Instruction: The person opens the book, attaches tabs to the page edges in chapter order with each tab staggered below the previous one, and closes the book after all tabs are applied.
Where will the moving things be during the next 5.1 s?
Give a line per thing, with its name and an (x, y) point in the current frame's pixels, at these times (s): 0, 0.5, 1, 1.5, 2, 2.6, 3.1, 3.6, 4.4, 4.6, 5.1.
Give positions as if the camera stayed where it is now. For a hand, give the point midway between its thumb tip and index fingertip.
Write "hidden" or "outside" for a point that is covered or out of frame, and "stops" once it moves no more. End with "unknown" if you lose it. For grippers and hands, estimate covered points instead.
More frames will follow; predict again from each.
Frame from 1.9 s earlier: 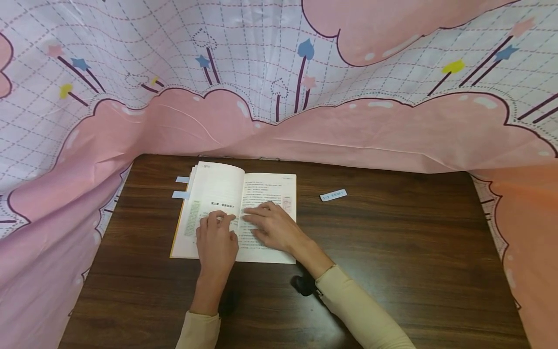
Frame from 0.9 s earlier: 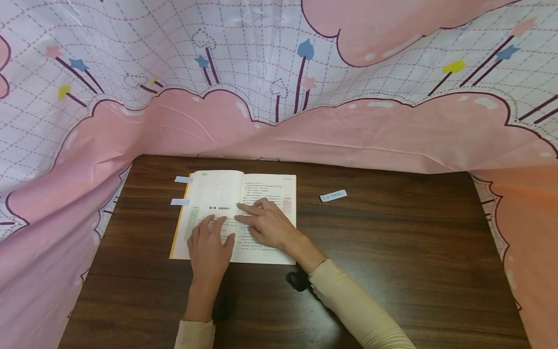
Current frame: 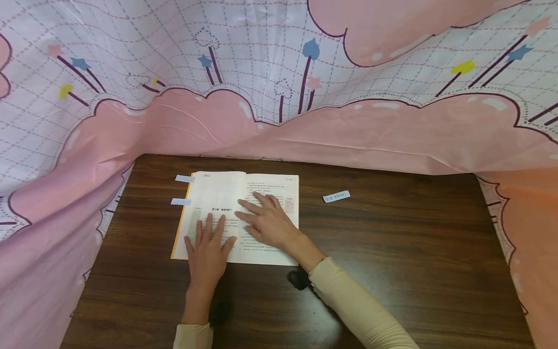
right hand: (245, 219) (244, 213) (243, 209) (241, 204) (240, 204) (239, 200) stops

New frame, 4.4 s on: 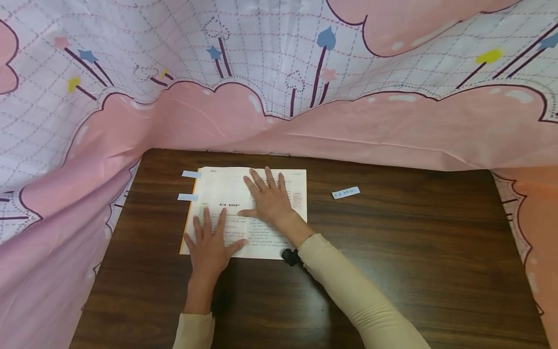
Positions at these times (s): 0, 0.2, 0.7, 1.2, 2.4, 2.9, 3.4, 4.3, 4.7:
left hand: (240, 226) (238, 225) (240, 227) (238, 224) (246, 215) (249, 214) (257, 213) (263, 210) (266, 209)

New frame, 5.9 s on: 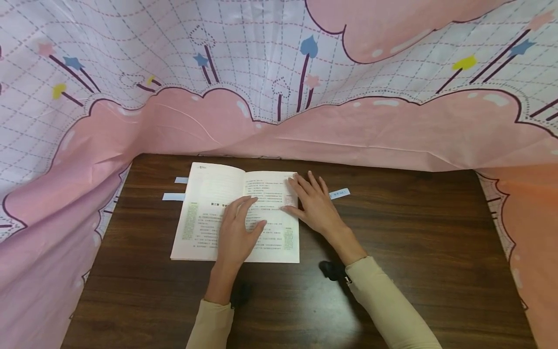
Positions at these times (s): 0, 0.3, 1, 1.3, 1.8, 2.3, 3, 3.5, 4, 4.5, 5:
right hand: (290, 193) (295, 192) (304, 193) (313, 192) (317, 192) (323, 193) (328, 194) (332, 192) (339, 190) stops

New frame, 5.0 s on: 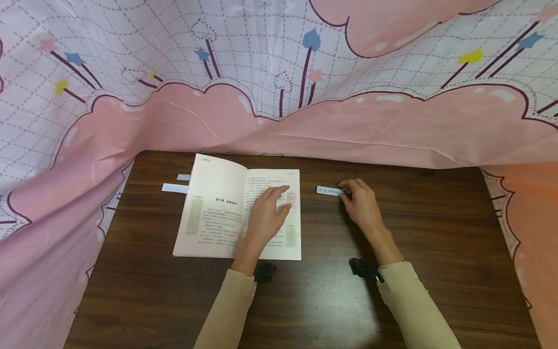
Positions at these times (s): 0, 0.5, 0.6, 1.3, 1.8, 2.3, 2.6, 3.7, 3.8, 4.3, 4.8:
light blue paper tab with handwriting: (330, 191) (332, 189) (331, 188) (316, 195) (310, 198) (306, 198) (306, 200) (307, 211) (308, 213) (308, 219) (309, 222)
left hand: (293, 195) (294, 195) (295, 195) (300, 192) (302, 194) (301, 195) (301, 196) (302, 210) (303, 211) (303, 218) (303, 221)
right hand: (342, 190) (341, 193) (340, 193) (326, 195) (320, 198) (315, 197) (315, 198) (307, 212) (308, 212) (308, 218) (309, 221)

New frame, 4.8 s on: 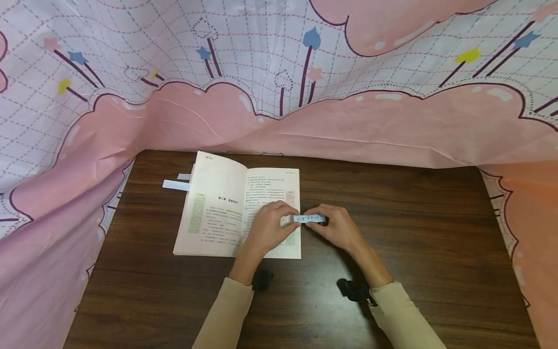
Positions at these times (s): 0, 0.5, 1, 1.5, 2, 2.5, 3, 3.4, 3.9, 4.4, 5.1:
light blue paper tab with handwriting: (310, 218) (309, 225) (308, 230) (307, 232) stops
left hand: (303, 219) (302, 224) (301, 229) (299, 232) (298, 235) (298, 236) (296, 233) stops
right hand: (309, 219) (308, 226) (308, 230) (307, 233) (306, 234) (306, 235) (305, 233) stops

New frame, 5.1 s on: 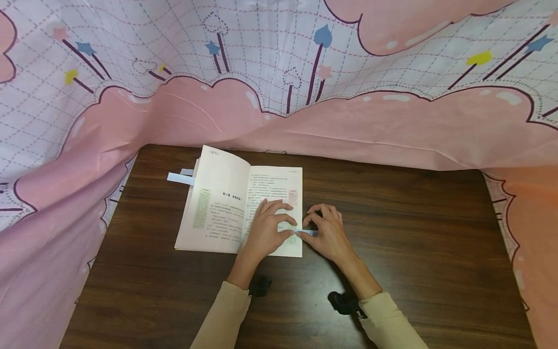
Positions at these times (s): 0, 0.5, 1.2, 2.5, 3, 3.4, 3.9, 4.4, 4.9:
left hand: (299, 228) (299, 226) (297, 225) (282, 207) (275, 205) (266, 204) (253, 201) (240, 200) (226, 201)

